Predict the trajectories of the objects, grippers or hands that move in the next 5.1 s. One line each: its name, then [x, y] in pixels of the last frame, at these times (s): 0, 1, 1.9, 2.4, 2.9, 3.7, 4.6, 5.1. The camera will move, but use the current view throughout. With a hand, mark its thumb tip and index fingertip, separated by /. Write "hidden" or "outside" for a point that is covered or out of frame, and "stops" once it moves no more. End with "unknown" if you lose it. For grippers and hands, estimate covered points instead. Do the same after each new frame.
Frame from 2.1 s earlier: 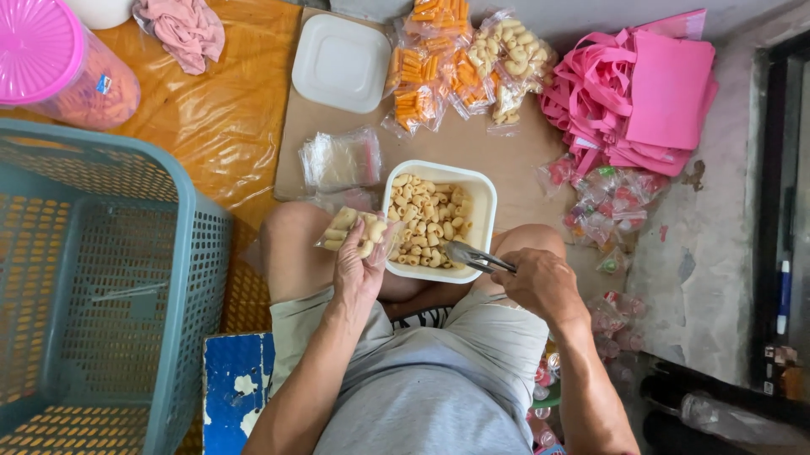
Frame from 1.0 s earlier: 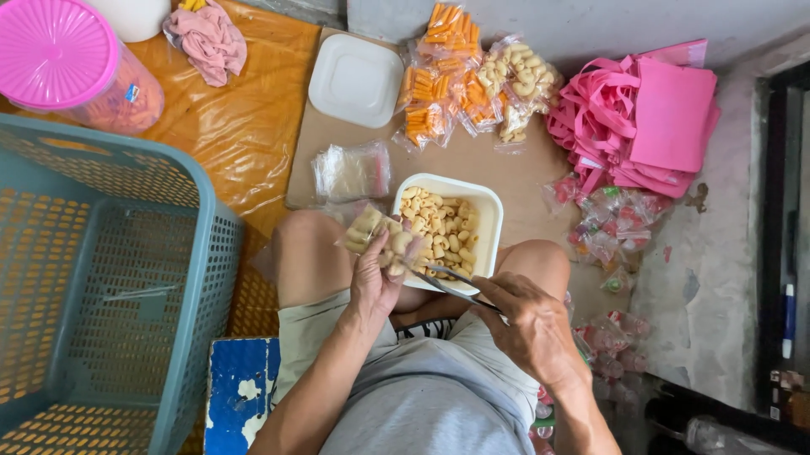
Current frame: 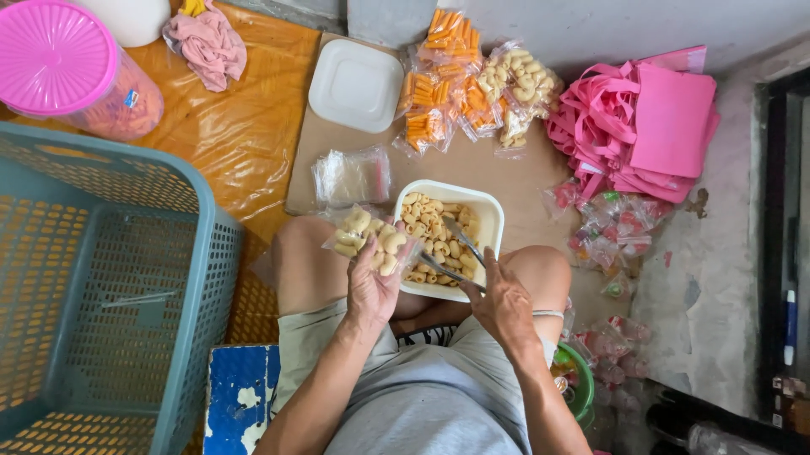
metal tongs: [461, 259] [510, 262] stops
small clear snack bag: [372, 241] [479, 329] [472, 316] [471, 308] [469, 307] [464, 303] [458, 315] [457, 313]
left hand: [378, 236]/[377, 218] [496, 306]/[494, 301] [467, 298]/[453, 274] [461, 295]/[447, 271] [466, 295]/[450, 269] [463, 284]/[447, 263] [464, 292]/[453, 274] [453, 286]/[442, 273]
right hand: [460, 285]/[486, 253] [495, 306]/[494, 298] [497, 285]/[490, 291] [498, 279]/[486, 284] [490, 279]/[483, 283] [475, 285]/[482, 275] [468, 297]/[473, 291] [479, 300]/[487, 291]

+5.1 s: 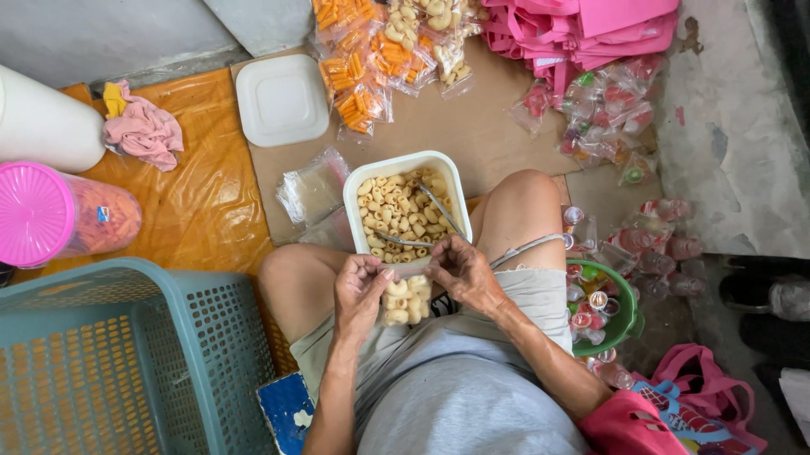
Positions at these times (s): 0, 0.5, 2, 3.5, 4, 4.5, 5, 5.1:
small clear snack bag: [406, 294] [422, 288] [418, 282] [415, 298] [414, 292] [417, 292] [411, 286] [419, 281]
left hand: [391, 271]/[379, 262] [409, 273]/[398, 255] [391, 279]/[382, 269] [386, 265]/[392, 270] [372, 256]/[384, 266] [399, 258]/[385, 254] [401, 280]/[381, 253] [392, 275]/[377, 249]
right hand: [424, 273]/[429, 261] [426, 258]/[432, 250] [436, 251]/[441, 248] [427, 252]/[436, 267] [401, 259]/[408, 265] [413, 249]/[413, 273] [402, 291]/[398, 269] [412, 273]/[407, 257]

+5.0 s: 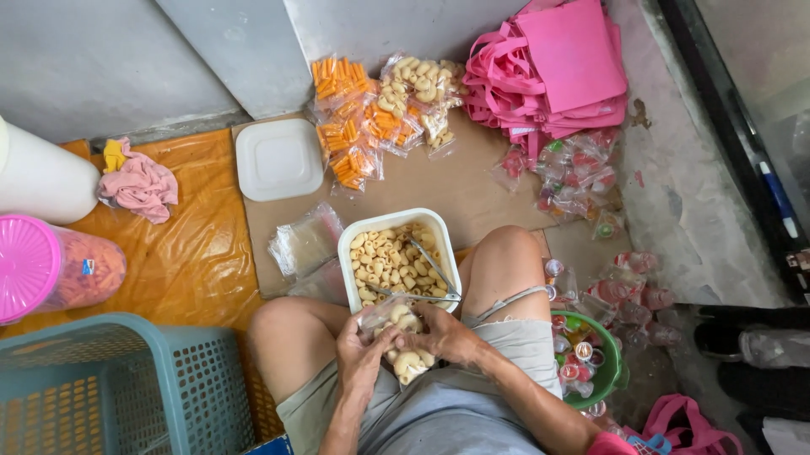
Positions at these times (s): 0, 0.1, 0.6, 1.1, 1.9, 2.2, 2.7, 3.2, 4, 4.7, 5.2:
metal tongs: [423, 281] [423, 281] [423, 281] [423, 281] [423, 281] [423, 281] [423, 281] [423, 281] [423, 281] [408, 313] [381, 318]
small clear snack bag: [401, 339] [409, 333] [455, 54] stops
small clear snack bag: hidden hidden hidden hidden hidden [284, 236] [275, 250] [359, 288] [325, 326] [297, 312] [326, 304]
left hand: [395, 332]/[375, 306] [387, 328]/[371, 302] [312, 267]/[299, 265] [317, 242]/[306, 241] [316, 237]/[322, 241] [304, 247]/[311, 245] [282, 255]/[271, 256] [360, 311]/[357, 311] [336, 311]/[340, 302] [315, 300]/[315, 291] [355, 303]/[354, 302]
right hand: [397, 343]/[392, 322] [406, 325]/[400, 310] [471, 248]/[495, 215] [481, 235]/[497, 218] [474, 242]/[487, 231] [474, 241]/[489, 232] [476, 248]/[492, 233] [380, 302]/[391, 313] [387, 314]/[382, 315] [431, 340]/[434, 309] [401, 342]/[402, 310]

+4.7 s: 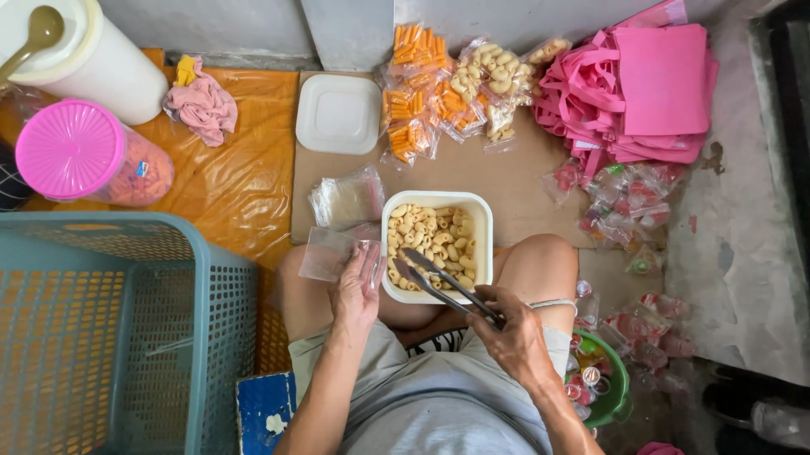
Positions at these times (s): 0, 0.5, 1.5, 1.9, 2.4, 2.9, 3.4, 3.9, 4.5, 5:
metal tongs: [445, 287] [418, 285] [476, 266] [441, 261] [458, 281] [448, 272] [419, 284] [437, 269] [418, 283] [450, 284]
small clear snack bag: [339, 258] [375, 256] [351, 271] [356, 272] [346, 269] [349, 266] [360, 266] [348, 267] [357, 255] [346, 263]
left hand: [359, 250]/[359, 243] [403, 262]/[402, 261] [353, 256]/[354, 254] [361, 253]/[361, 253] [348, 251]/[349, 253] [348, 248]/[351, 250] [361, 244]/[365, 250] [347, 246]/[351, 249] [363, 240]/[369, 239] [346, 244]/[354, 243]
right hand: [467, 318]/[475, 289] [437, 311]/[444, 282] [476, 286]/[495, 281] [438, 284]/[457, 276] [468, 302]/[468, 275] [469, 290]/[463, 275] [437, 309]/[431, 286] [450, 287]/[455, 274] [436, 307]/[431, 279] [463, 300]/[458, 275]

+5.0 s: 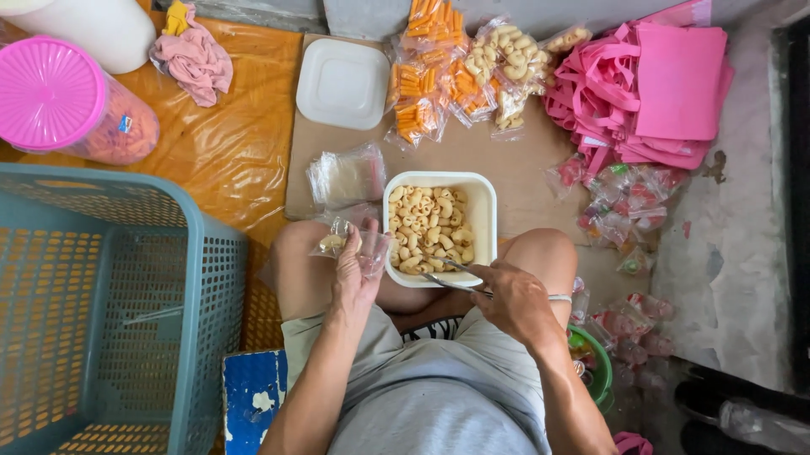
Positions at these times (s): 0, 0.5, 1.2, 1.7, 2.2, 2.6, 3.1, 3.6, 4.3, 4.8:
metal tongs: [458, 276] [443, 260] [431, 269] [418, 267] [442, 252] [469, 282] [427, 269] [423, 267] [447, 266] [440, 264]
small clear snack bag: [351, 245] [354, 248] [360, 235] [366, 239] [351, 243] [353, 239] [360, 238] [362, 239] [351, 244] [371, 232]
left hand: [353, 225]/[359, 225] [355, 230]/[359, 228] [372, 229]/[368, 218] [372, 227]/[377, 220] [359, 228]/[361, 222] [356, 223]/[359, 221] [369, 233]/[369, 228] [363, 229]/[371, 221] [354, 229]/[360, 225] [376, 222]/[375, 223]
right hand: [472, 294]/[469, 267] [464, 275]/[463, 261] [450, 298]/[447, 264] [442, 296]/[441, 260] [456, 270]/[460, 258] [482, 306]/[481, 273] [451, 299]/[449, 268] [447, 301]/[448, 264] [459, 286]/[462, 270] [478, 292]/[468, 262]

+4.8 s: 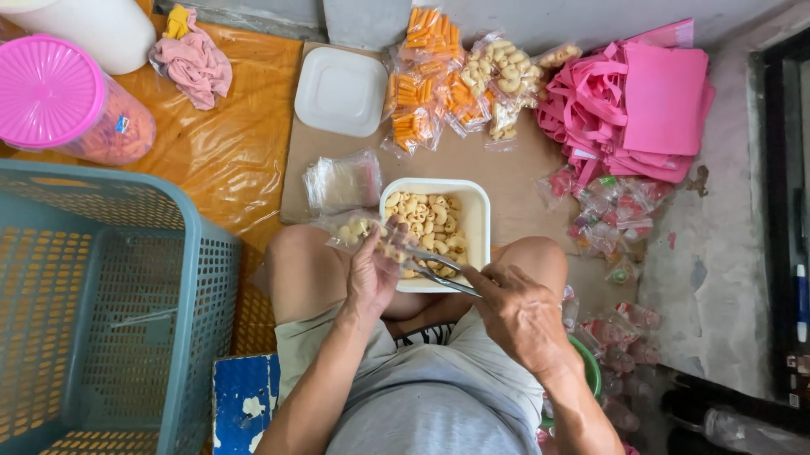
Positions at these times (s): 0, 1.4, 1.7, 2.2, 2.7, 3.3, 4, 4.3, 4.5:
metal tongs: [438, 268] [418, 280] [418, 273] [410, 276] [415, 283] [418, 287] [410, 291] [410, 281] [408, 282]
small clear snack bag: [370, 236] [367, 236] [354, 237] [365, 233] [362, 242] [363, 245] [350, 238] [362, 240] [365, 243]
left hand: [375, 227]/[374, 228] [366, 234]/[368, 230] [373, 236]/[367, 224] [367, 233]/[371, 223] [351, 241]/[365, 225] [364, 241]/[367, 228] [352, 240]/[363, 232] [370, 247]/[376, 236] [348, 251]/[373, 233]
right hand: [474, 296]/[465, 267] [435, 310]/[435, 276] [437, 303]/[441, 271] [429, 307]/[429, 275] [432, 313]/[432, 277] [439, 314]/[437, 281] [427, 316]/[427, 282] [436, 305]/[434, 276] [434, 315]/[433, 285]

